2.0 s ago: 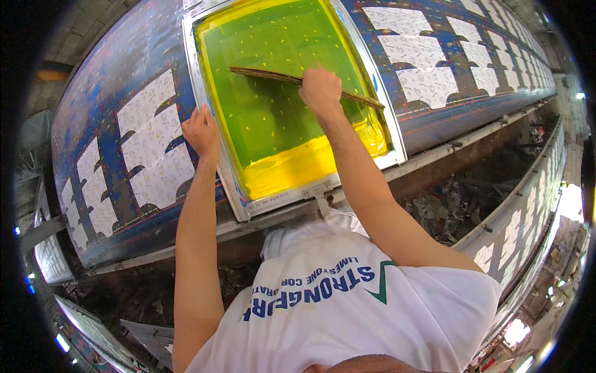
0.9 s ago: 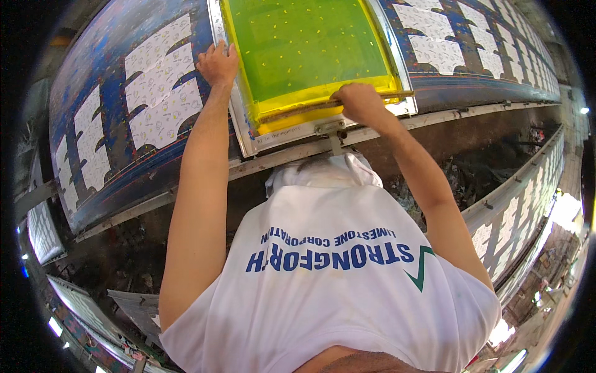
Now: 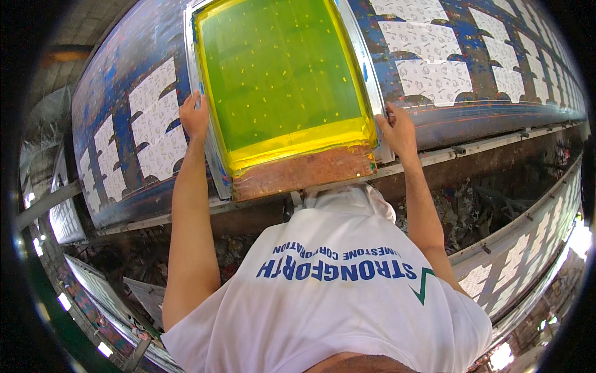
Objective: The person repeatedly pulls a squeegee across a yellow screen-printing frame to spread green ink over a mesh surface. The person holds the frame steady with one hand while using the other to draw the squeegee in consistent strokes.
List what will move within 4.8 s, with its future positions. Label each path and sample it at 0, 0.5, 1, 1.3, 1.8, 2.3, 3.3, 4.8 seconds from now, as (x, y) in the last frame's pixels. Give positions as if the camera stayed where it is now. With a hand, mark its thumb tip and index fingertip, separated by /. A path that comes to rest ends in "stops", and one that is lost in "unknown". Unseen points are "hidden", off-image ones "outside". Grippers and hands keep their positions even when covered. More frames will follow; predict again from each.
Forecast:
aluminium screen-printing frame with green-yellow mesh: (279, 79) (281, 69) (363, 44) (411, 45) (421, 50) (412, 49) (418, 53) (419, 61)
wooden squeegee: (304, 173) (304, 176) (385, 146) (431, 141) (440, 141) (450, 138) (423, 52) (442, 121)
left hand: (203, 97)/(196, 91) (204, 101)/(195, 93) (261, 56)/(252, 46) (331, 45)/(322, 34) (343, 53)/(334, 42) (351, 54)/(343, 43) (355, 49)/(350, 42) (351, 47)/(347, 39)
right hand: (374, 120)/(382, 106) (376, 120)/(388, 101) (444, 98)/(451, 88) (474, 99)/(477, 96) (480, 104)/(483, 98) (467, 147)/(463, 126) (431, 55)/(425, 50) (450, 120)/(443, 113)

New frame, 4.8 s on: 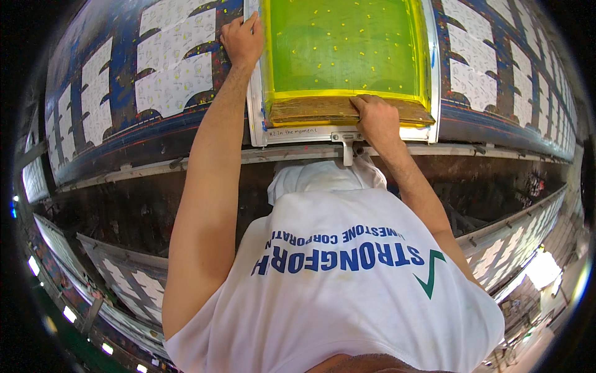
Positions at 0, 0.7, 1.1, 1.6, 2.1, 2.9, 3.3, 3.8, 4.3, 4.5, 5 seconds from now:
aluminium screen-printing frame with green-yellow mesh: (345, 39) (340, 41) (328, 38) (341, 35) (357, 31) (460, 60) (462, 60) (449, 62) (459, 66) (462, 63) (465, 60)
wooden squeegee: (350, 110) (353, 128) (363, 132) (346, 134) (352, 137) (458, 138) (458, 138) (476, 139) (470, 131) (469, 126) (464, 27)
left hand: (258, 23)/(257, 14) (254, 27)/(249, 17) (244, 27)/(241, 17) (244, 30)/(239, 20) (244, 26)/(238, 16) (399, 28)/(396, 15) (403, 32)/(400, 20) (407, 34)/(403, 22) (416, 32)/(411, 22) (418, 32)/(414, 23) (417, 35)/(417, 26)
right hand: (362, 110)/(354, 101) (360, 133)/(352, 118) (391, 141)/(386, 121) (417, 98)/(427, 86) (434, 98)/(441, 84) (495, 110)/(497, 108) (493, 112)/(496, 108) (488, 146)/(490, 128) (476, 142)/(476, 122) (474, 134)/(475, 116) (469, 33)/(465, 27)

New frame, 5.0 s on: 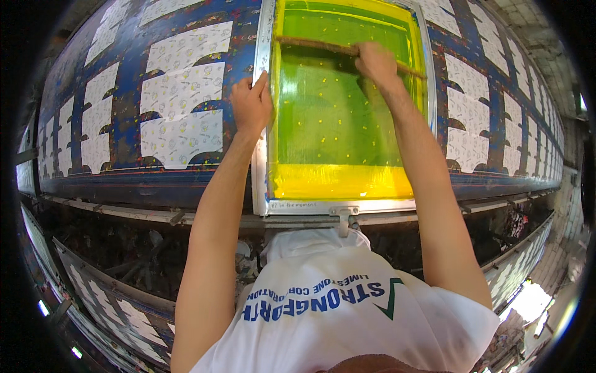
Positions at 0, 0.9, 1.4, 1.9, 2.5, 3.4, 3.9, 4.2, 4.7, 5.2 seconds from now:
aluminium screen-printing frame with green-yellow mesh: (346, 98) (344, 102) (347, 104) (346, 105) (335, 91) (366, 96) (447, 113) (464, 122) (465, 128) (447, 125)
wooden squeegee: (354, 52) (352, 22) (352, 165) (353, 182) (354, 205) (348, 205) (434, 194) (451, 197) (453, 197) (465, 193)
left hand: (265, 85)/(266, 74) (256, 90)/(259, 77) (265, 81)/(264, 69) (270, 81)/(262, 66) (256, 82)/(250, 69) (249, 78)/(245, 65) (375, 78)/(372, 65) (409, 92)/(408, 80) stops
right hand: (360, 59)/(357, 52) (358, 26)/(357, 22) (366, 170)/(356, 157) (367, 191)/(356, 176) (394, 200)/(398, 178) (430, 170)/(437, 154) (482, 163)/(482, 156) (487, 171)/(488, 162) (487, 179)/(493, 166) (472, 200)/(471, 189)

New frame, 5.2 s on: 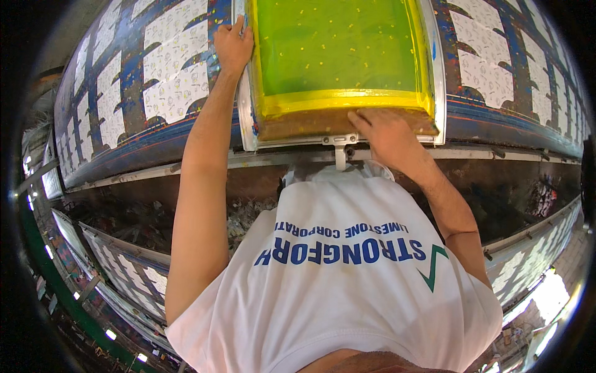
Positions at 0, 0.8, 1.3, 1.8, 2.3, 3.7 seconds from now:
aluminium screen-printing frame with green-yellow mesh: (337, 42) (335, 38) (331, 30) (330, 31) (333, 41) (333, 39)
wooden squeegee: (346, 124) (354, 123) (339, 11) outside outside (347, 133)
left hand: (249, 30)/(242, 17) (255, 24)/(247, 16) (246, 31)/(246, 19) (240, 39)/(244, 23) (238, 37)/(243, 22) (245, 29)/(239, 18)
right hand: (372, 137)/(356, 116) (377, 132)/(360, 109) (348, 17)/(342, 7) outside outside (356, 146)/(344, 119)

